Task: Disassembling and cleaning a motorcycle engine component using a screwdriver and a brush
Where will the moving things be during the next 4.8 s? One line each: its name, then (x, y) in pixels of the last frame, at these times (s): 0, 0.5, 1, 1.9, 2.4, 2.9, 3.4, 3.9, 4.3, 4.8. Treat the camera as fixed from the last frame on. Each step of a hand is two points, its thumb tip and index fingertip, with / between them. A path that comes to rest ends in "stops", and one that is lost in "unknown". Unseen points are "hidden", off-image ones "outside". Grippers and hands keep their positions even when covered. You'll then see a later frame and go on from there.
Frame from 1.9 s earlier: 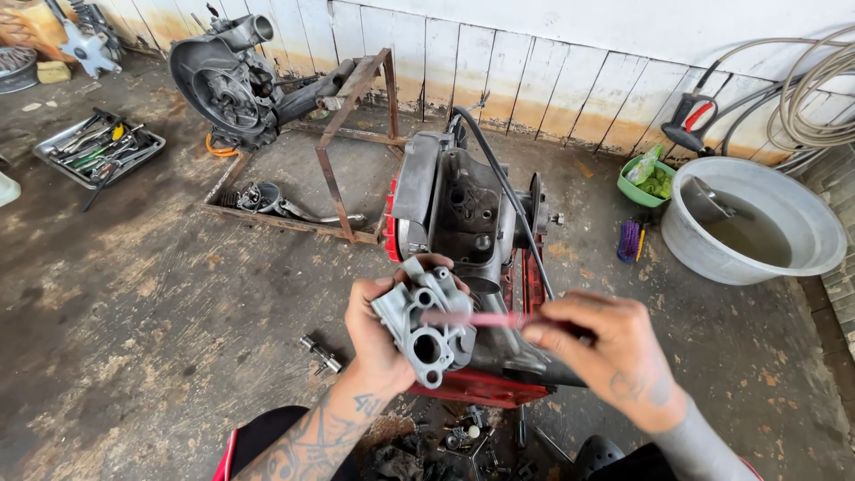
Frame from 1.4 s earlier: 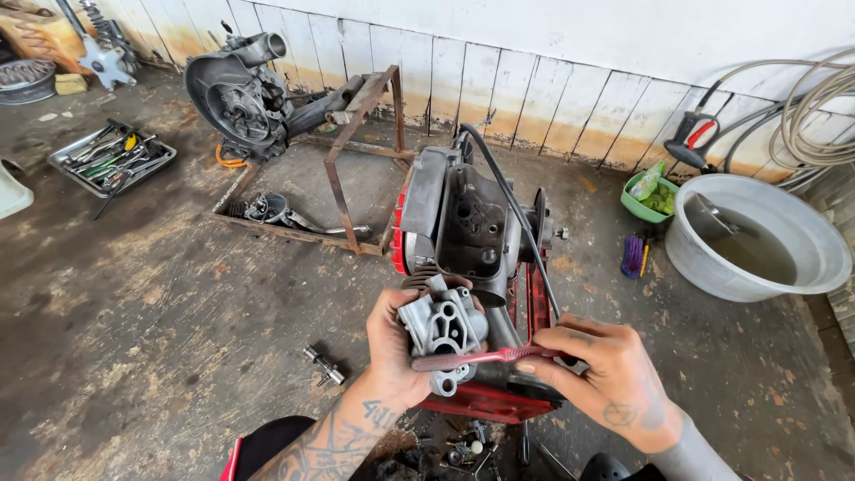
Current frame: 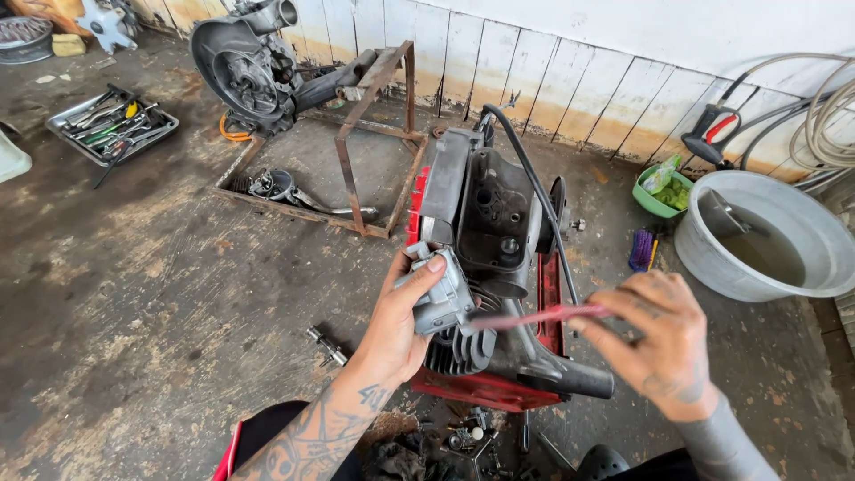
grey metal carburetor body: (438, 291) (448, 300) (456, 297) (456, 309) (458, 322) (460, 319) (463, 318) (460, 322) stops
red toothbrush: (550, 314) (563, 299) (541, 329) (519, 349) (551, 295) (559, 305) (555, 303) (568, 305) (567, 309) (557, 320)
left hand: (437, 269)/(441, 249) (435, 267)/(448, 260) (444, 271)/(457, 262) (419, 266)/(477, 260) (422, 264)/(482, 272) (442, 268)/(475, 274) (439, 261)/(482, 272) (429, 256)/(482, 271) (440, 263)/(491, 279) (438, 269)/(480, 276)
right hand: (569, 326)/(583, 310) (583, 316)/(598, 300) (569, 327)/(586, 312) (538, 347)/(544, 343) (557, 318)/(567, 317) (571, 313)/(590, 317) (568, 310)/(573, 313) (587, 318)/(587, 317) (589, 316)/(589, 317) (585, 327)/(586, 347)

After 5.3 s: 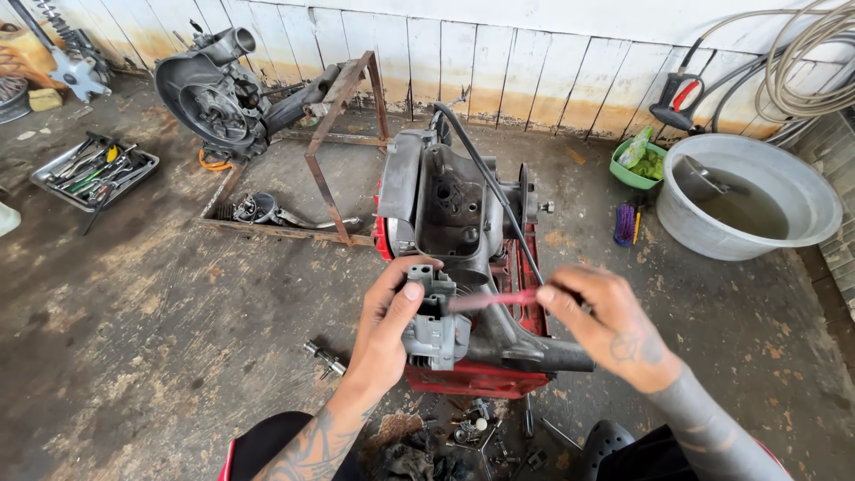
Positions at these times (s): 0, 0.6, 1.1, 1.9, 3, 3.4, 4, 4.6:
grey metal carburetor body: (433, 322) (441, 316) (440, 309) (426, 296) (423, 334) (418, 338) (413, 332) (400, 329)
red toothbrush: (521, 297) (511, 315) (502, 303) (485, 295) (519, 284) (539, 278) (512, 293) (499, 305)
left hand: (415, 285)/(440, 264) (461, 321)/(447, 274) (453, 304)/(447, 269) (444, 287)/(436, 256) (445, 375)/(437, 288) (435, 380)/(428, 294) (421, 371)/(419, 289) (392, 372)/(397, 286)
right hand: (545, 278)/(548, 309) (531, 312)/(550, 304) (519, 303)/(536, 292) (496, 293)/(510, 288) (536, 278)/(539, 268) (548, 278)/(551, 268) (525, 289)/(526, 281) (515, 299)/(514, 291)

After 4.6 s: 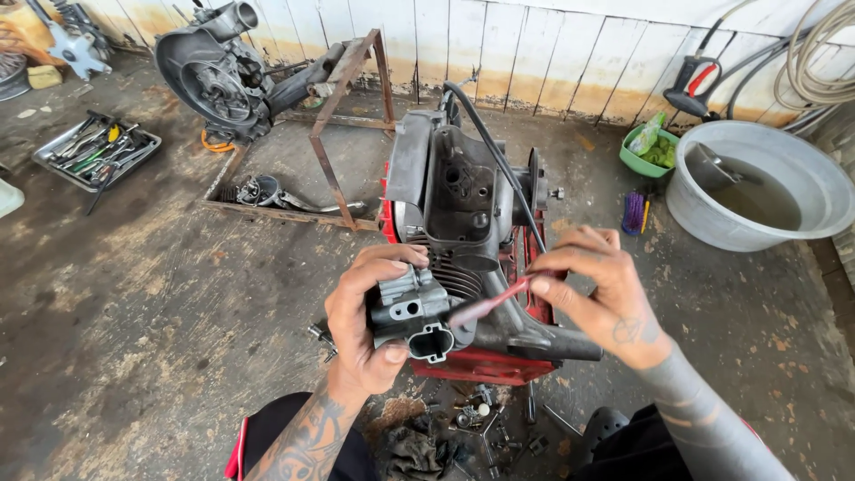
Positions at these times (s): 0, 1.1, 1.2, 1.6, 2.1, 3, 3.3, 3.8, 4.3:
grey metal carburetor body: (412, 311) (429, 305) (429, 306) (435, 306) (439, 303) (432, 316) (444, 320) (454, 333) (456, 333)
red toothbrush: (510, 291) (527, 278) (522, 282) (520, 285) (528, 278) (546, 260) (536, 254) (532, 284) (521, 292)
left hand: (404, 355)/(409, 269) (434, 322)/(433, 262) (434, 318)/(433, 262) (441, 315)/(440, 262) (441, 310)/(440, 260) (410, 328)/(427, 267) (421, 327)/(438, 273) (453, 348)/(451, 280) (466, 345)/(462, 277)
right hand: (527, 285)/(526, 277) (543, 273)/(547, 264) (540, 278)/(543, 270) (540, 279)/(542, 273) (545, 273)/(545, 268) (564, 261)/(567, 255) (554, 266)/(558, 252) (555, 280)/(554, 269) (546, 288)/(545, 274)

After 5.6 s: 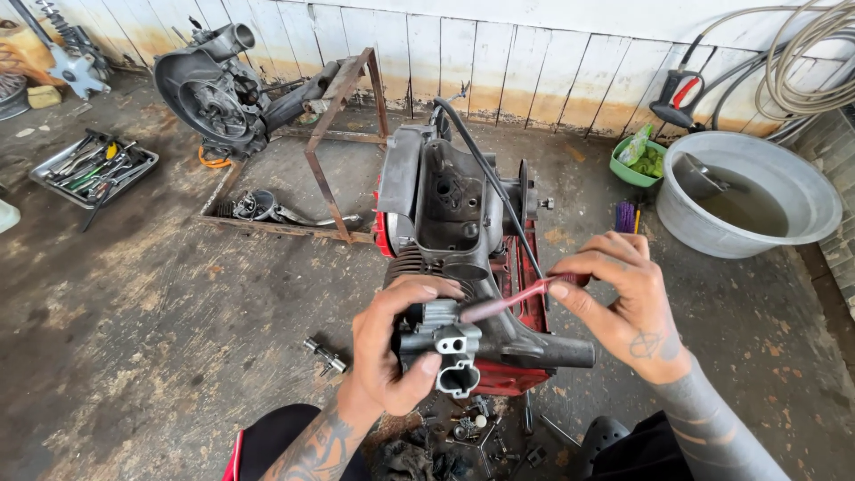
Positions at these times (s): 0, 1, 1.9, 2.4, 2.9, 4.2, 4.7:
grey metal carburetor body: (440, 343) (429, 347) (430, 325) (423, 323) (422, 315) (433, 329) (411, 304)
red toothbrush: (529, 291) (527, 289) (514, 319) (513, 306) (508, 288) (500, 305) (508, 308)
left hand: (439, 353)/(433, 292) (386, 317)/(435, 281) (381, 276)/(446, 266) (384, 290)/(425, 259) (372, 278)/(430, 264) (398, 294)/(449, 270) (394, 291)/(410, 249)
right hand: (552, 292)/(555, 278) (544, 295)/(546, 284) (535, 314)/(539, 299) (530, 309)/(536, 300) (518, 302)/(521, 299) (517, 306)/(517, 298) (525, 315)/(537, 301)

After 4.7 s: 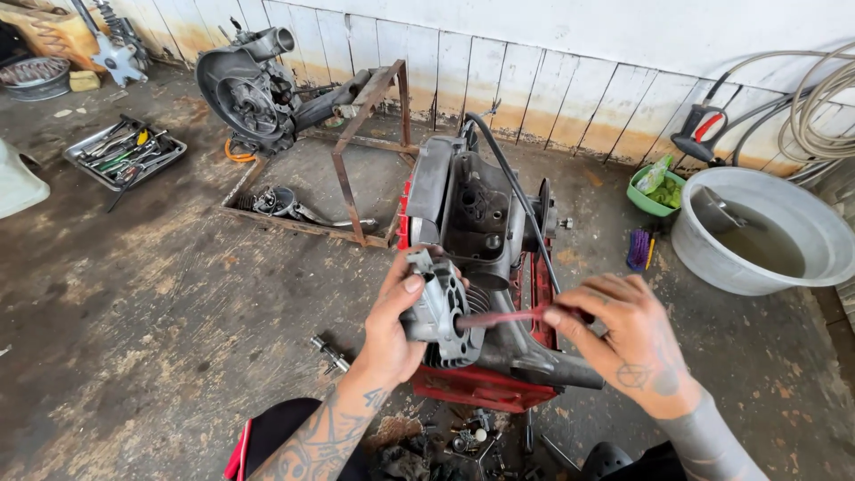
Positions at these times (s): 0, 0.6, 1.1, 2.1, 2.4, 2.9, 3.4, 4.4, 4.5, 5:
grey metal carburetor body: (436, 302) (458, 329) (411, 295) (422, 305) (430, 316) (435, 323) (458, 325) (452, 323) (450, 323) (432, 315)
red toothbrush: (529, 314) (516, 357) (551, 326) (535, 349) (526, 354) (539, 380) (513, 367) (536, 345) (523, 340) (535, 354)
left hand: (421, 287)/(438, 249) (479, 373)/(460, 276) (378, 283)/(414, 231) (402, 306)/(427, 236) (431, 337)/(437, 247) (446, 356)/(441, 252) (471, 365)/(463, 265) (460, 308)/(456, 273) (451, 302)/(453, 269) (403, 294)/(440, 251)
right hand: (546, 322)/(558, 309) (538, 356)/(549, 377) (577, 337)/(577, 322) (557, 357)/(570, 338) (544, 365)/(544, 352) (558, 375)/(579, 401) (535, 379)/(534, 361) (539, 356)/(532, 334) (540, 347)/(537, 328) (560, 357)/(557, 350)

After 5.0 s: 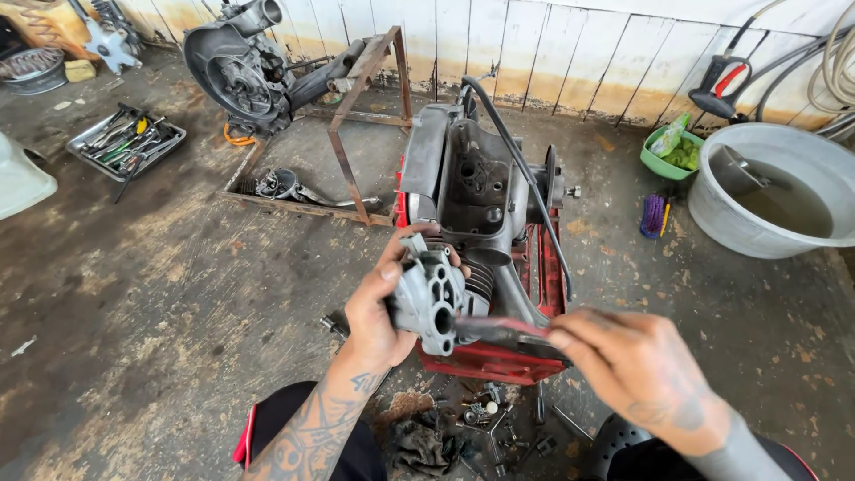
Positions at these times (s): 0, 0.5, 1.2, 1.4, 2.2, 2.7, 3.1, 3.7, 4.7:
grey metal carburetor body: (427, 294) (443, 300) (453, 304) (454, 307) (405, 290) (413, 327) (451, 313) (406, 307) (380, 288)
red toothbrush: (537, 331) (525, 349) (531, 334) (525, 338) (601, 303) (559, 350) (521, 373) (593, 334) (545, 330)
left hand: (396, 273)/(435, 227) (457, 327)/(445, 230) (463, 305)/(460, 245) (466, 299)/(465, 252) (395, 296)/(401, 217) (362, 314)/(448, 238) (461, 330)/(466, 242) (367, 296)/(427, 219) (358, 293)/(378, 200)
right hand: (563, 334)/(560, 327) (543, 357)/(551, 364) (541, 337)/(549, 324) (538, 342)/(543, 329) (610, 316)/(616, 308) (578, 360)/(572, 362) (532, 371)/(549, 355) (605, 353)/(597, 344) (565, 350)/(553, 330)

